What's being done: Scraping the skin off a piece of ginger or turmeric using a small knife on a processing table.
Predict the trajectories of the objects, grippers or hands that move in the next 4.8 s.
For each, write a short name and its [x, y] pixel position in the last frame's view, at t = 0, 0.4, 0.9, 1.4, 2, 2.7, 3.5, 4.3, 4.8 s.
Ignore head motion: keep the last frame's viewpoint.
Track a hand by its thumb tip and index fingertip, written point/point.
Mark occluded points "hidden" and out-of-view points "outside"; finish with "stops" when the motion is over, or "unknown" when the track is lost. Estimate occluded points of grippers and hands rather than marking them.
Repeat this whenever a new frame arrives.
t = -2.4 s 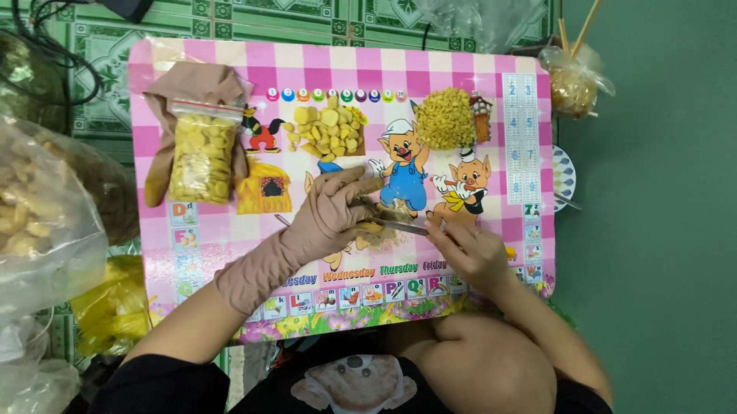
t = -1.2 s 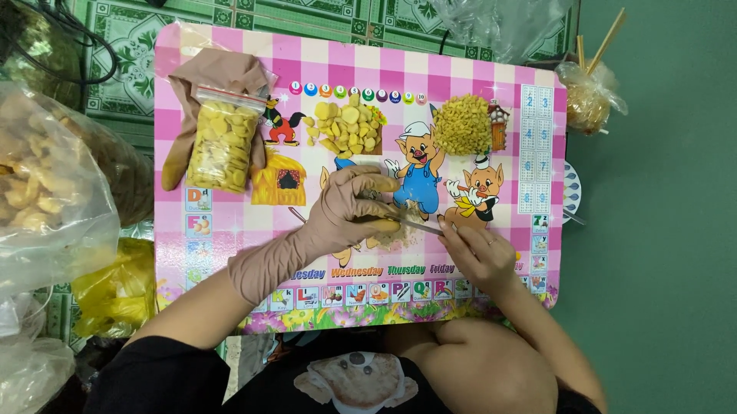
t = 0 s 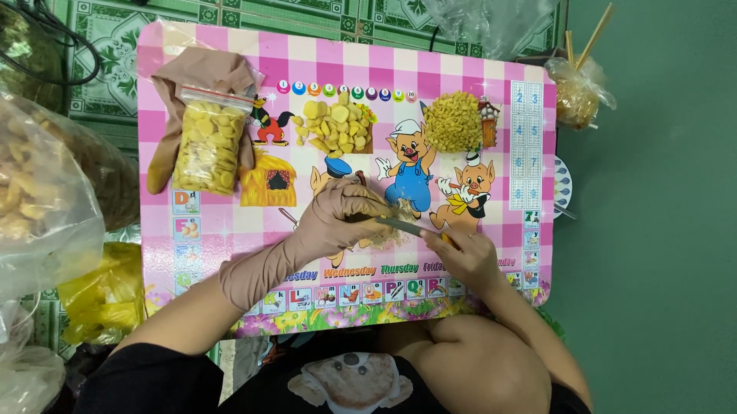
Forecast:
left hand: [389, 226]/[389, 219] [378, 221]/[394, 217] [388, 238]/[395, 220] [393, 231]/[397, 215] [394, 239]/[399, 223] [396, 244]/[398, 223] [394, 242]/[395, 225] [391, 240]/[393, 223] [394, 250]/[392, 232]
right hand: [434, 240]/[421, 233] [435, 242]/[421, 235] [437, 246]/[424, 238] [434, 243]/[424, 234] [434, 248]/[431, 223] stops

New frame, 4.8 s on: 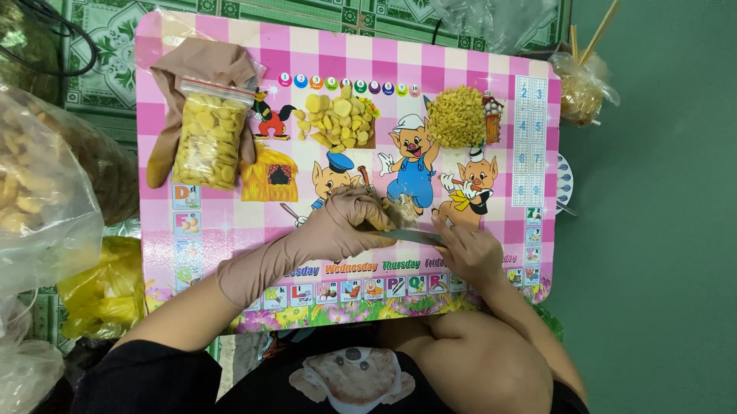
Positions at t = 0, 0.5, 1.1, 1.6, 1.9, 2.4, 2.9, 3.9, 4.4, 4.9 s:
small knife with yellow-orange handle: [430, 238] [431, 238] [435, 238] [436, 238] [436, 239] [436, 239] [434, 239] [455, 225] [454, 216] [455, 212]
left hand: [397, 247]/[395, 228] [397, 243]/[397, 230] [391, 247]/[395, 231] [380, 235]/[381, 239] [381, 231]/[378, 239] [380, 225]/[371, 233] [381, 220]/[364, 226] [388, 209]/[362, 208] [391, 221]/[374, 215] [392, 206]/[382, 203]
right hand: [433, 246]/[430, 218] [434, 246]/[430, 214] [436, 247]/[439, 218] [434, 242]/[440, 218] [432, 243]/[440, 219] [431, 243]/[439, 220] [434, 244]/[439, 220] [449, 233]/[461, 207] [449, 230]/[464, 201] [451, 221]/[466, 197]

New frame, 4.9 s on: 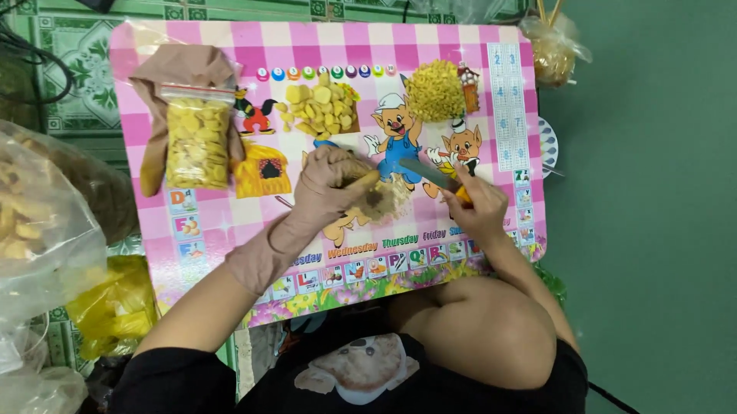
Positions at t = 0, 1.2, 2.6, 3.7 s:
small knife with yellow-orange handle: [446, 182] [435, 129] [454, 144] [454, 144]
left hand: [384, 181]/[374, 180] [339, 166]/[339, 179] [333, 161]/[332, 184] [347, 157]/[346, 184]
right hand: [443, 191]/[455, 165] [450, 137]/[453, 141] [565, 257]/[541, 249] [508, 304]/[519, 306]

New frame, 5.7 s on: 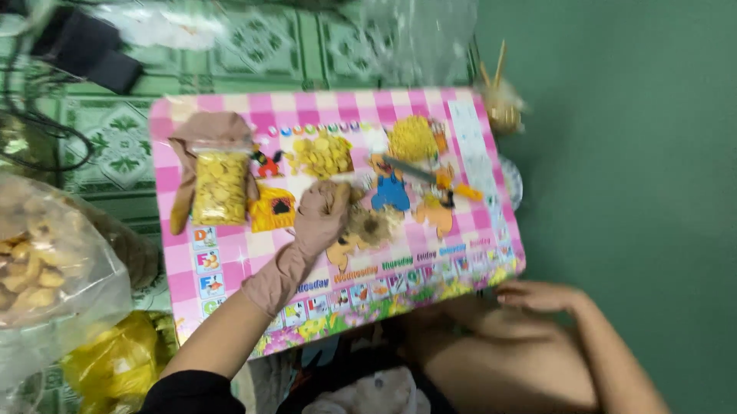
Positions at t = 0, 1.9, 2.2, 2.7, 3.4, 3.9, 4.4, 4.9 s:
left hand: [347, 185]/[333, 216] [359, 182]/[364, 196] [363, 180]/[368, 193] [367, 180]/[371, 194] [368, 183]/[368, 207] [356, 196]/[347, 223] [360, 198]/[345, 225] [358, 198]/[334, 224]
right hand: [502, 303]/[493, 298] [533, 289]/[507, 296] [536, 283]/[511, 306] [556, 273]/[526, 300] [503, 288]/[493, 316] [485, 306]/[486, 318] [471, 318]/[489, 331] [479, 305]/[467, 319]

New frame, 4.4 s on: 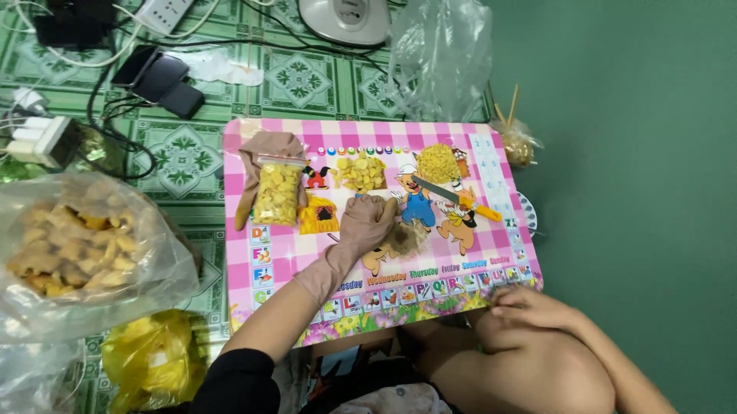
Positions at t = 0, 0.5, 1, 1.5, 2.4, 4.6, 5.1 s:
left hand: [398, 203]/[382, 226] [395, 204]/[374, 224] [394, 208]/[382, 225] [412, 210]/[391, 174] [465, 156]/[418, 123] unknown
right hand: [490, 313]/[507, 326] [497, 306]/[486, 320] [519, 323]/[501, 326] [448, 294]/[437, 285] [439, 208]/[436, 217] [531, 395]/[558, 407] [518, 385]/[541, 390]

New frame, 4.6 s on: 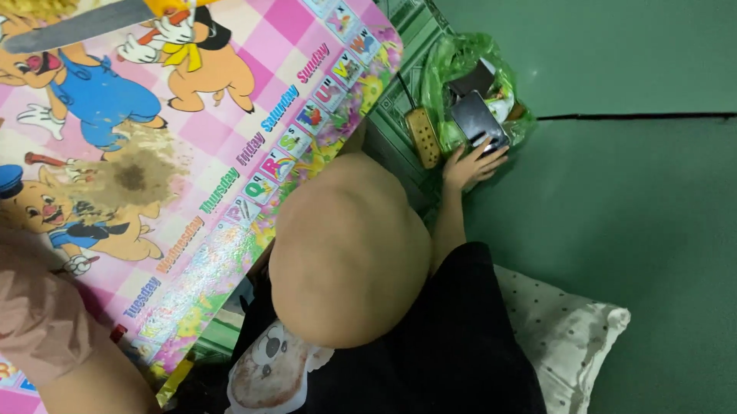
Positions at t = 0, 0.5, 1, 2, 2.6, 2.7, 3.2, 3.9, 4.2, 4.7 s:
small knife with yellow-orange handle: [132, 12] [132, 12] [132, 12] [132, 12] [132, 12] [132, 12] [132, 12] [119, 5] [121, 3] outside
right hand: [463, 143]/[490, 138] [446, 144]/[469, 135] [425, 116]/[446, 101] [261, 277]/[291, 259] [260, 193]/[278, 192] [255, 183]/[274, 192] [128, 164]/[156, 162] outside outside [129, 24]/outside

